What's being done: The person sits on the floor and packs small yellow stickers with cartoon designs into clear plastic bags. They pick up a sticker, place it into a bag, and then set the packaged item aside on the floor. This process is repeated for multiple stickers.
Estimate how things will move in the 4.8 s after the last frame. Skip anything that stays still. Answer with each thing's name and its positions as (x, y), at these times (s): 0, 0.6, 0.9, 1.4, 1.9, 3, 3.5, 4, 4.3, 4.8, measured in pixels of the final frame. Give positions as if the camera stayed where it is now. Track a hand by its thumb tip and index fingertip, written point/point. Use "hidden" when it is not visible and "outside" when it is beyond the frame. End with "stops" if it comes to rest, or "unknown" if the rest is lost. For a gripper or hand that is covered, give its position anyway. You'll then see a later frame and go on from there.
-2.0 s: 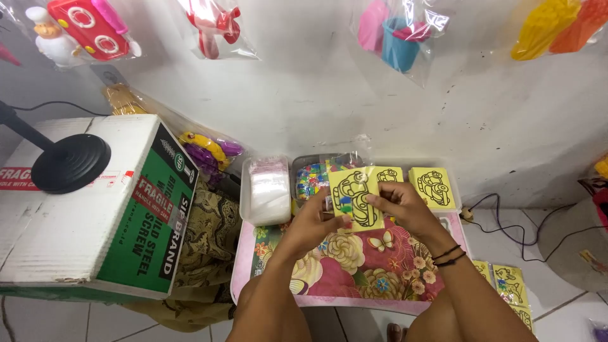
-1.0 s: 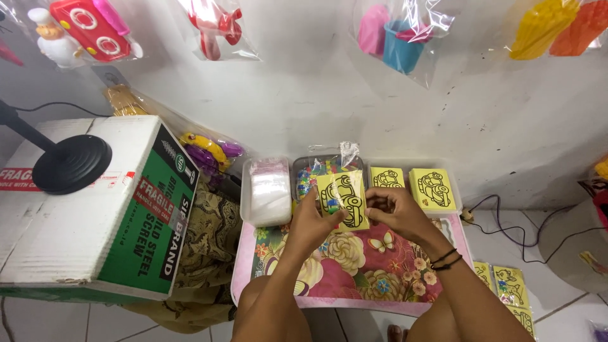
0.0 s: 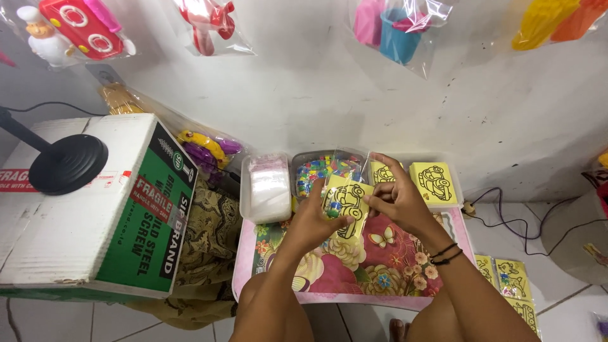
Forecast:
bagged yellow car sticker with colored bits: (346, 206) (345, 210) (345, 212) (347, 206) (353, 215) (353, 209) (351, 223) (355, 215) (355, 212) (352, 207)
left hand: (351, 220)/(324, 180) (347, 225)/(331, 178) (346, 222)/(333, 175) (352, 220)/(333, 177) (332, 190)/(320, 168) (334, 193)/(329, 178) (332, 192)/(310, 160) (328, 186)/(311, 156) (331, 194)/(322, 169) (333, 192)/(331, 185)
right hand: (368, 200)/(374, 156) (361, 209)/(371, 151) (362, 213)/(367, 153) (369, 194)/(377, 148) (373, 195)/(375, 152) (374, 193)/(366, 171) (369, 203)/(361, 179) (374, 197)/(368, 172) (375, 193)/(369, 173) (374, 191)/(366, 176)

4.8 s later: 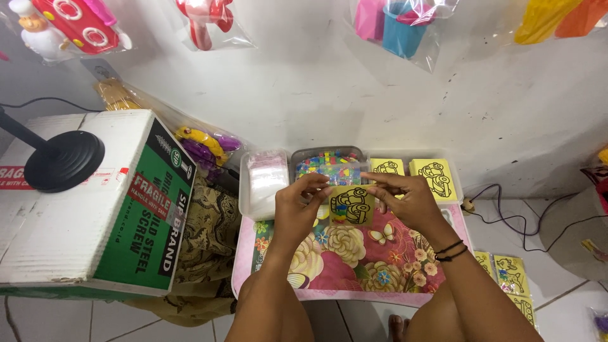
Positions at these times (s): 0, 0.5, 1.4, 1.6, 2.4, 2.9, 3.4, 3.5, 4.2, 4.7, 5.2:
bagged yellow car sticker with colored bits: (351, 205) (349, 203) (349, 202) (350, 204) (359, 216) (358, 219) (351, 219) (351, 219) (347, 220) (353, 214) (353, 213)
left hand: (332, 189)/(329, 182) (327, 191)/(329, 185) (329, 191)/(328, 192) (327, 189)/(327, 192) (323, 188)/(322, 194) (338, 201)/(342, 192) (333, 201)/(337, 192) (334, 201)/(338, 194) (322, 191)/(326, 197) (315, 180)/(319, 181) (347, 203)/(318, 165)
right hand: (373, 189)/(365, 174) (373, 189)/(366, 180) (370, 187)/(367, 183) (368, 188)/(366, 186) (375, 188)/(371, 191) (374, 191)/(370, 194) (369, 194)/(368, 193) (369, 193)/(369, 193) (371, 191)/(366, 196) (375, 185)/(370, 188) (372, 184)/(368, 187)

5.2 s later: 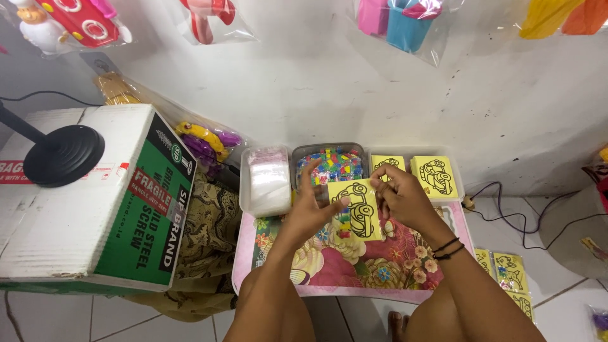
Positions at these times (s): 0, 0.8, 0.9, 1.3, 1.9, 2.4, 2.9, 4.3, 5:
bagged yellow car sticker with colored bits: (354, 210) (342, 199) (341, 199) (337, 199) (336, 198) (347, 199) (352, 199) (363, 184) (398, 179)
left hand: (349, 199)/(319, 161) (345, 200)/(339, 184) (343, 197)/(336, 182) (341, 196)/(332, 181) (341, 195)/(331, 181) (333, 190)/(317, 170) (327, 184)/(325, 189) (319, 182)/(313, 171) (345, 198)/(340, 181)
right hand: (374, 180)/(370, 183) (366, 204)/(356, 165) (364, 211)/(350, 168) (358, 214)/(343, 171) (354, 215)/(341, 174) (366, 187)/(369, 157) (370, 185)/(368, 170) (384, 179)/(388, 183) (434, 178)/(434, 190)

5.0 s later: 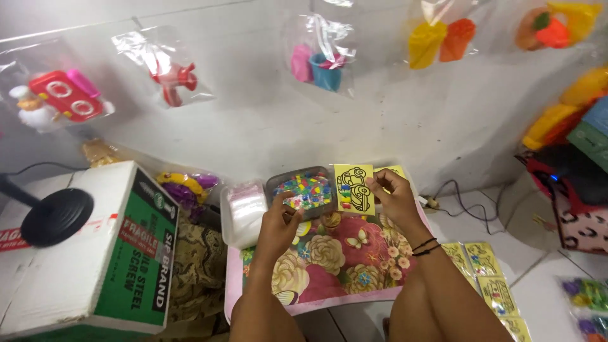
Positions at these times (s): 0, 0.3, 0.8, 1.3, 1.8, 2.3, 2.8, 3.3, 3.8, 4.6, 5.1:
bagged yellow car sticker with colored bits: (354, 188) (392, 190) (522, 243) (497, 288) (470, 297) (471, 310) (473, 324) (470, 330) (470, 330) hidden hidden
left hand: (300, 211)/(294, 197) (303, 216)/(293, 196) (307, 212)/(295, 188) (316, 221)/(305, 197) (298, 218)/(290, 199) (303, 214)/(296, 201) (308, 213)/(302, 201) (303, 222)/(303, 208) (304, 241)/(310, 228) (274, 220)/(264, 219) (252, 220)/(254, 206)
right hand: (367, 179)/(370, 189) (417, 181)/(416, 189) (557, 239)/(558, 239) (533, 294)/(538, 286) (503, 300)/(505, 293) (509, 306)/(508, 303) (515, 316)/(515, 315) (533, 324)/(525, 317) (480, 252)/(471, 248) (309, 260)/(307, 259) (285, 257)/(287, 257)

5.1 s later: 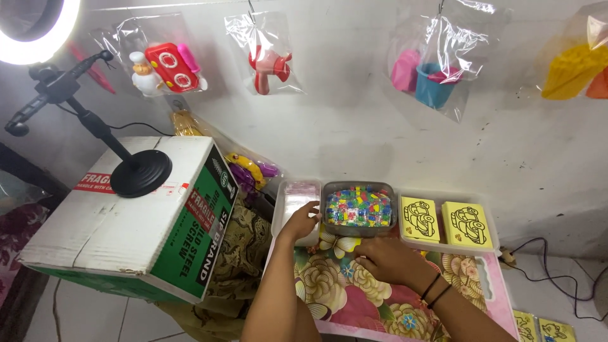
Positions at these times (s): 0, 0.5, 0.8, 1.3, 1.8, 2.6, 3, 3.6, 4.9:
clear plastic bag: hidden hidden (283, 198) (282, 196) (356, 184) (354, 188) (359, 190) stops
left hand: (318, 216)/(319, 203) (305, 211)/(306, 198) (286, 216)/(287, 200) (280, 204)/(285, 196) (345, 195)/(359, 197) (355, 200)/(332, 169) (352, 202)/(352, 202) (347, 201)/(342, 202) (343, 205)/(346, 204)
right hand: (360, 259)/(360, 260) (352, 253)/(349, 252) (348, 249)/(345, 247) (349, 239)/(346, 238) (367, 178)/(364, 179) (376, 189)/(374, 189) (378, 193)/(374, 186) (385, 183)/(381, 187) (405, 202)/(409, 192)

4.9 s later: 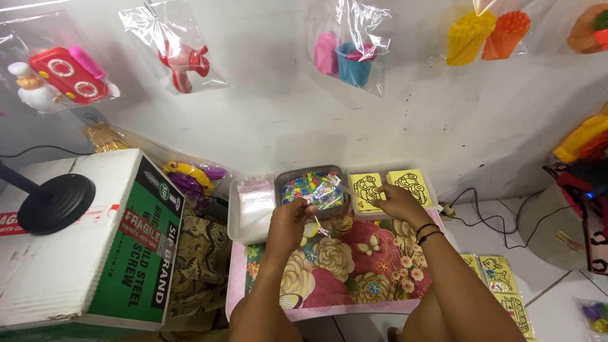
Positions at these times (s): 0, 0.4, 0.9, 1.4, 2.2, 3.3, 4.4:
yellow police car sticker: (367, 190) (367, 189) (363, 185) (377, 169) (359, 167) (352, 175) (331, 197)
right hand: (373, 204)/(377, 194) (365, 210)/(373, 198) (377, 194)/(375, 185) (390, 191)/(412, 155) (381, 177)/(391, 161) (384, 176)/(386, 170) (363, 185)/(358, 171)

